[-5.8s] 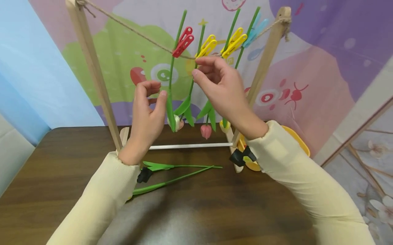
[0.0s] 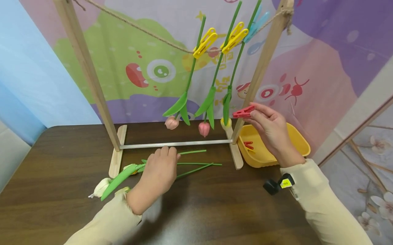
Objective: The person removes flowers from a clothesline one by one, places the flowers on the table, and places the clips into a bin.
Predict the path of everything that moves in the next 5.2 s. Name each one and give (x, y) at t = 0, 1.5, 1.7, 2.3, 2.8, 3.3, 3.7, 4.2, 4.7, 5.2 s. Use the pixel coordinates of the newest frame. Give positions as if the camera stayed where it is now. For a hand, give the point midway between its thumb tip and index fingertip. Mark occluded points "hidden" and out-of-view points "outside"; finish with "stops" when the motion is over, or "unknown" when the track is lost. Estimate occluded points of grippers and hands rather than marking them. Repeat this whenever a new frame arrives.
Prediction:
white tulip: (144, 165) (154, 185) (156, 187) (154, 187) (155, 188) (156, 188) (155, 187) (153, 188) (145, 193) (145, 193)
red clothespin: (244, 112) (256, 131) (255, 131) (251, 137) (250, 140) stops
left hand: (175, 156) (185, 178) (186, 180) (186, 183) (183, 186) (182, 187) (182, 185) (180, 185) (180, 184) (179, 181)
right hand: (245, 108) (256, 128) (256, 129) (252, 132) (249, 135) (249, 138) (249, 138) (248, 139) (249, 137) (247, 132)

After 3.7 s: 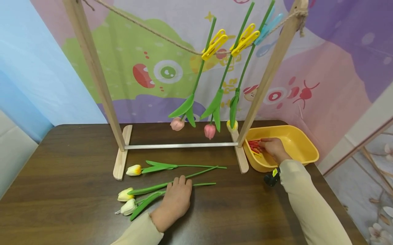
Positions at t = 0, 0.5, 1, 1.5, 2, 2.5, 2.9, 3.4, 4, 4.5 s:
white tulip: (161, 193) (159, 193) (151, 198) stops
left hand: (186, 188) (185, 187) (184, 186) (184, 183) (185, 174) (183, 157) (172, 138) (173, 124) (177, 105) unknown
right hand: (254, 141) (254, 142) (255, 139) (253, 135) (246, 137) (234, 133) (229, 123) (228, 110) (226, 82) unknown

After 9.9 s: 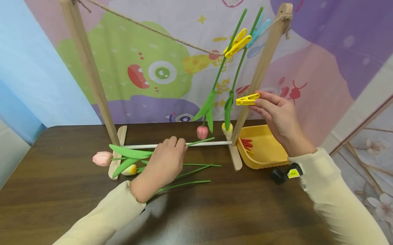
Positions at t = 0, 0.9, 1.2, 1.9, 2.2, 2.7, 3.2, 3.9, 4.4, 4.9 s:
pale pink tulip: (152, 154) (153, 181) (154, 189) (153, 195) (154, 196) (156, 196) (154, 196) (150, 199) stops
yellow clothespin: (247, 100) (258, 118) (260, 122) (264, 134) (263, 136) (260, 142) (257, 146) (254, 148) stops
left hand: (182, 148) (180, 181) (181, 187) (180, 192) stops
right hand: (249, 97) (259, 116) (261, 120) (265, 132) (264, 134) (260, 138) (258, 142) (254, 147) (254, 151) (254, 152)

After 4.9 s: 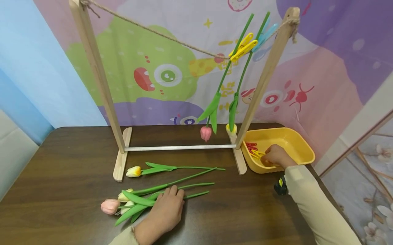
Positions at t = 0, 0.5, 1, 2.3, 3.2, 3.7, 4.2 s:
left hand: (182, 197) (185, 194) (188, 180) (189, 130) (204, 96) (214, 84) (222, 77)
right hand: (258, 155) (255, 147) (246, 145) (234, 108) (233, 81) (233, 73) (235, 70)

